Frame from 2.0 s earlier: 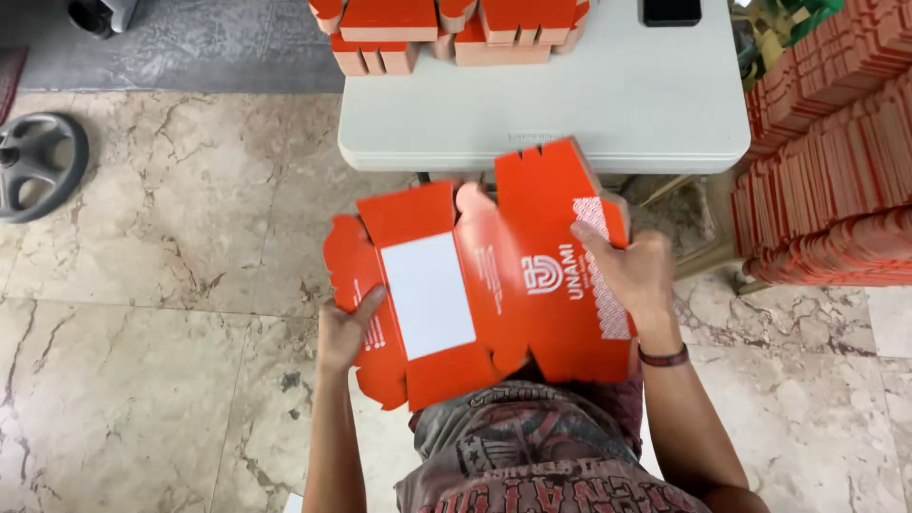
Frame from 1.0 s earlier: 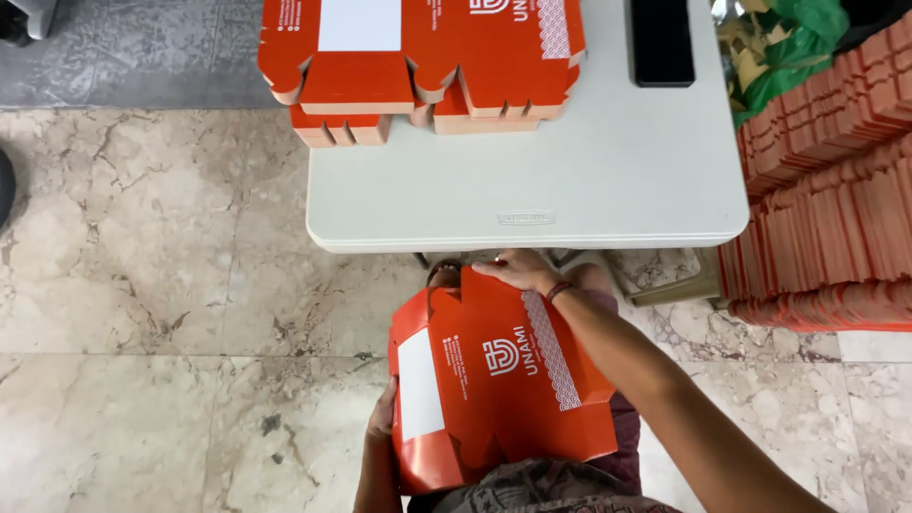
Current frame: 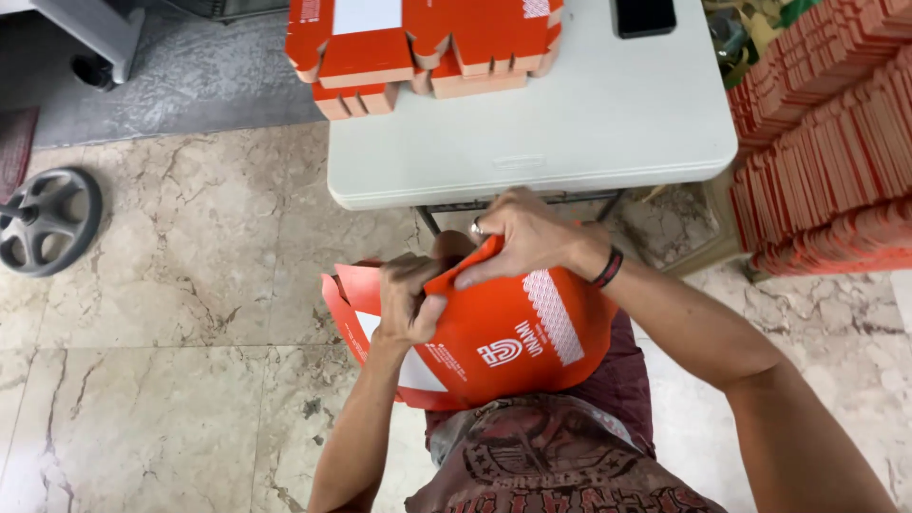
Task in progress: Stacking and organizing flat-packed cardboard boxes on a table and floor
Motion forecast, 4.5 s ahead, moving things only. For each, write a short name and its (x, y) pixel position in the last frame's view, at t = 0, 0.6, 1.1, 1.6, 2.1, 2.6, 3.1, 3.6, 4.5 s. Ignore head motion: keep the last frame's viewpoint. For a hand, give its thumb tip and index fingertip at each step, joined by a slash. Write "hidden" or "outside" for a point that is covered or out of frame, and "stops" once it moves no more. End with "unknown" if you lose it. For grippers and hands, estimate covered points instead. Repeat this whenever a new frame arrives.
thick bundle of flat orange boxes: (470, 331) (454, 318) (483, 287) (507, 352) (508, 365) (514, 361) (525, 373) (523, 372) (516, 359)
left hand: (445, 294)/(428, 298) (404, 249)/(406, 282) (442, 243)/(439, 273) (505, 283)/(491, 272) (438, 290)/(456, 321) (436, 293)/(464, 323) (387, 322)/(414, 353) (385, 324)/(409, 354) (388, 316)/(411, 349)
right hand: (458, 286)/(501, 251) (413, 274)/(449, 250) (446, 259)/(492, 246) (500, 294)/(537, 278) (489, 330)/(532, 300) (655, 298)/(601, 283) (620, 379)/(591, 359) (617, 369)/(592, 354) (612, 368)/(587, 327)

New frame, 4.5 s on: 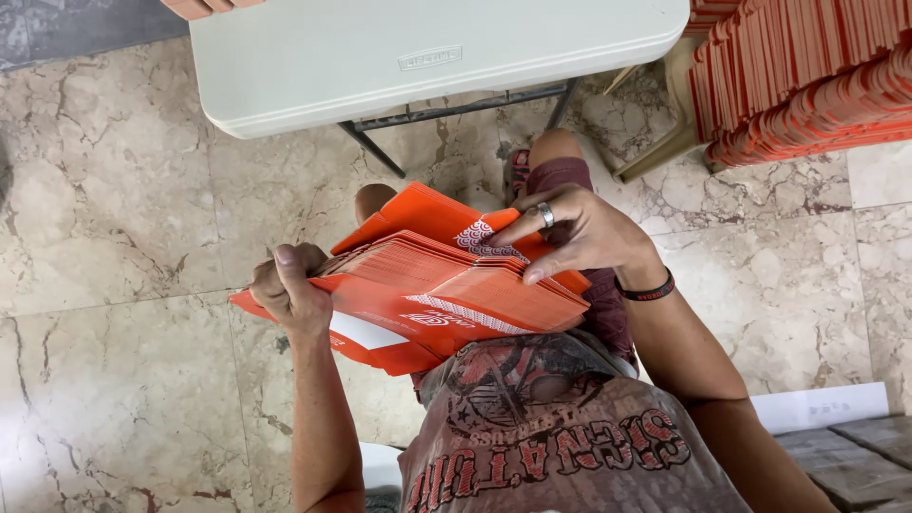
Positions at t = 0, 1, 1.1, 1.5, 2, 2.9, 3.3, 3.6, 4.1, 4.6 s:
right hand: (516, 287)/(486, 245) (519, 252)/(493, 206) (518, 242)/(494, 222) (529, 280)/(502, 238) (528, 277)/(503, 240) (529, 285)/(512, 260) (528, 275)/(500, 245) (525, 271)/(497, 243) (525, 268)/(498, 236) (520, 245)/(496, 229)

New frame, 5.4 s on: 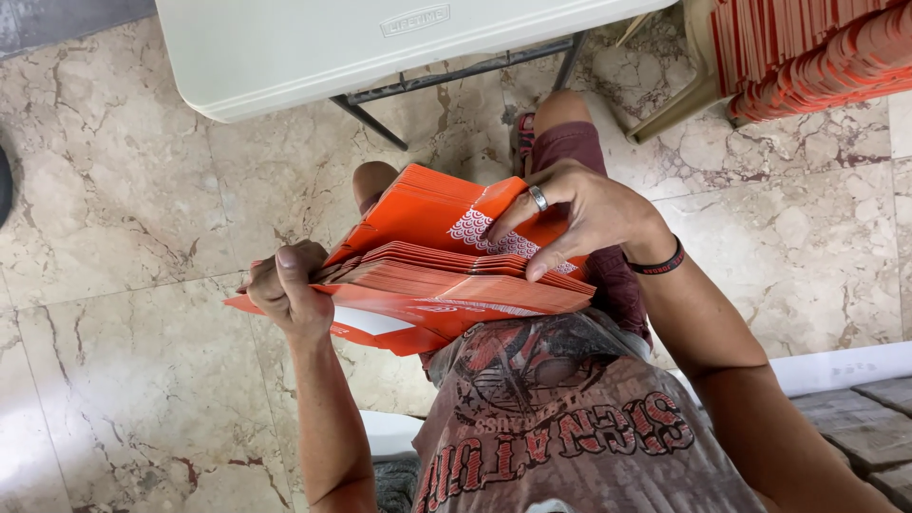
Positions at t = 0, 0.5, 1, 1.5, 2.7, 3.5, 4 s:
left hand: (286, 253)/(325, 282) (283, 256)/(323, 283) (290, 247)/(329, 274) (290, 246)/(329, 272) (292, 239)/(327, 271) (299, 235)/(333, 269) (296, 232)/(306, 280)
right hand: (526, 280)/(494, 239) (527, 277)/(495, 238) (514, 235)/(489, 230) (520, 285)/(485, 234) (520, 282)/(477, 210) (512, 228)/(478, 221) (520, 281)/(480, 221)

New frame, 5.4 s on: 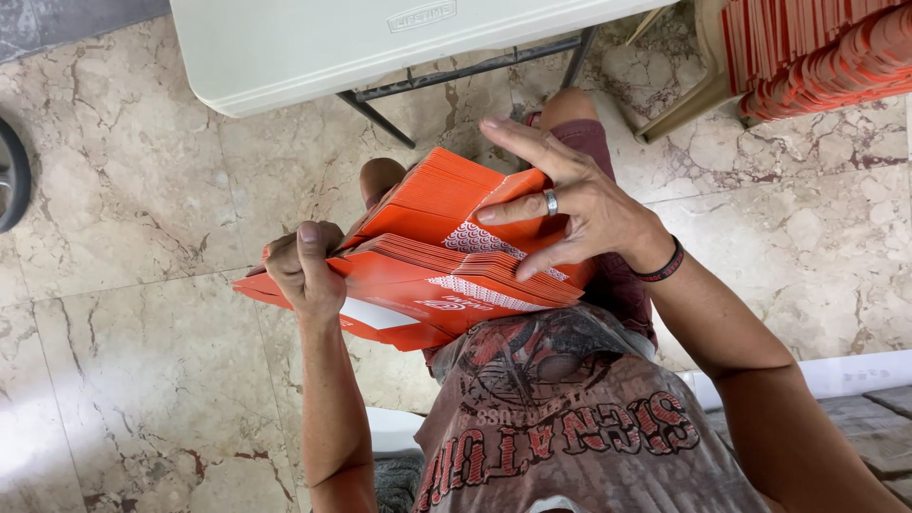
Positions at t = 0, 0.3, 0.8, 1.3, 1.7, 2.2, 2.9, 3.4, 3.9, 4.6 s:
thick bundle of flat orange boxes: (425, 258) (424, 258) (425, 256) (426, 254) (426, 254) (425, 249) (454, 212) (529, 132) (497, 300) (497, 300)
thin bunch of flat orange boxes: hidden hidden hidden hidden hidden hidden (437, 232) (448, 242) outside outside
left hand: (306, 225)/(321, 272) (306, 225)/(315, 274) (309, 227)/(340, 258) (308, 222)/(318, 271) (309, 222)/(311, 268) (315, 202)/(348, 240) (463, 110)/(445, 113) (383, 160)/(386, 164) outside (433, 216)/(443, 185)
right hand: (516, 277)/(483, 214) (516, 271)/(484, 216) (508, 242)/(480, 232) (511, 277)/(479, 224) (506, 257)/(482, 226) (508, 229)/(502, 229) (528, 188)/(536, 171) (585, 161)/(537, 190) (864, 179)/(725, 137) outside

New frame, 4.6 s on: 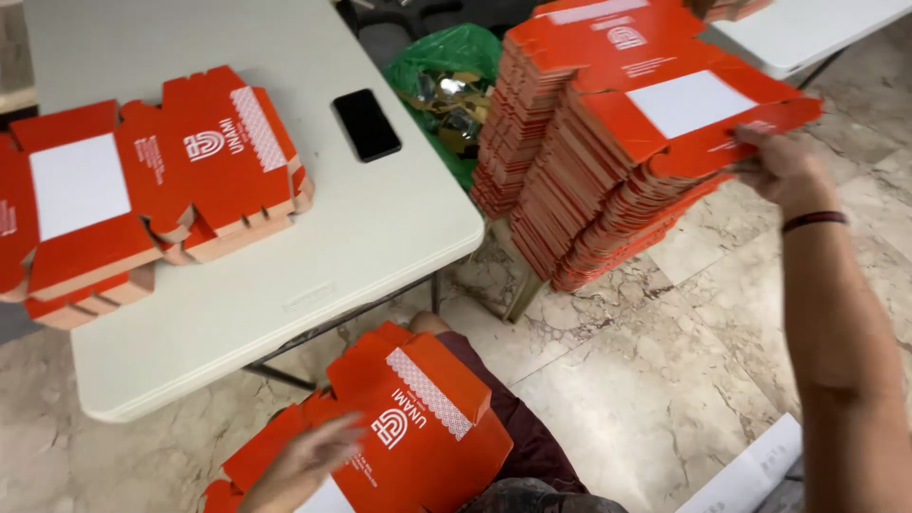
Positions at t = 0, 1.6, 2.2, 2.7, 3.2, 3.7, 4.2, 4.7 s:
thick bundle of flat orange boxes: (363, 449) (190, 384) (181, 177) (53, 255) (167, 194) (7, 99) (38, 115) (69, 154)
thin bunch of flat orange boxes: (658, 78) (567, 67) hidden hidden hidden hidden hidden hidden
left hand: (346, 453)/(350, 420) (58, 480)/outside (80, 297)/outside (79, 289)/outside (93, 301)/(26, 292) outside outside outside
right hand: (734, 126)/(733, 136) (409, 239)/(417, 195) (374, 157)/(391, 109) unknown

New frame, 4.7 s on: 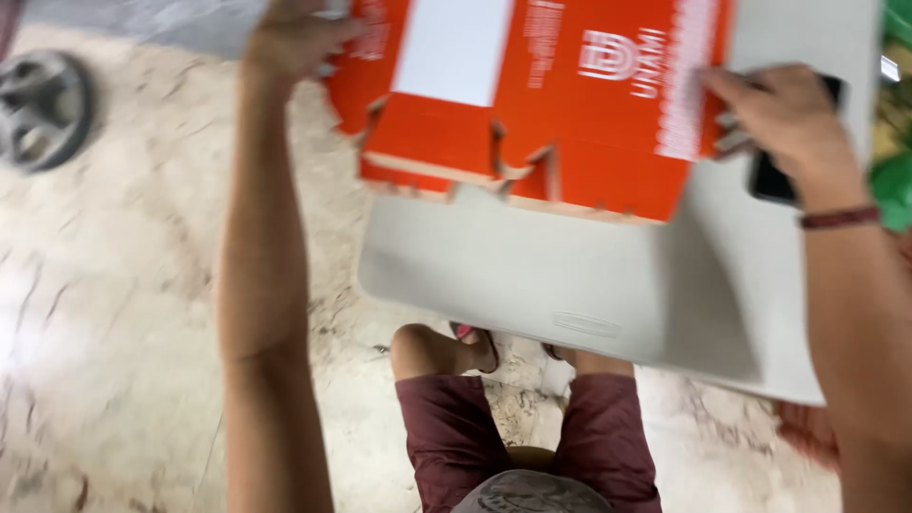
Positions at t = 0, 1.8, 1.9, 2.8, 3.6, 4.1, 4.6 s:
thick bundle of flat orange boxes: (524, 57) (520, 42) (522, 38) (537, 47) (528, 46) (525, 40) (519, 44)
left hand: (358, 37)/(359, 33) (390, 152)/(370, 151) (389, 153)/(367, 150) (377, 159)/(357, 164) (385, 162)/(372, 159) (351, 153)/(346, 150) (357, 146)/(338, 137)

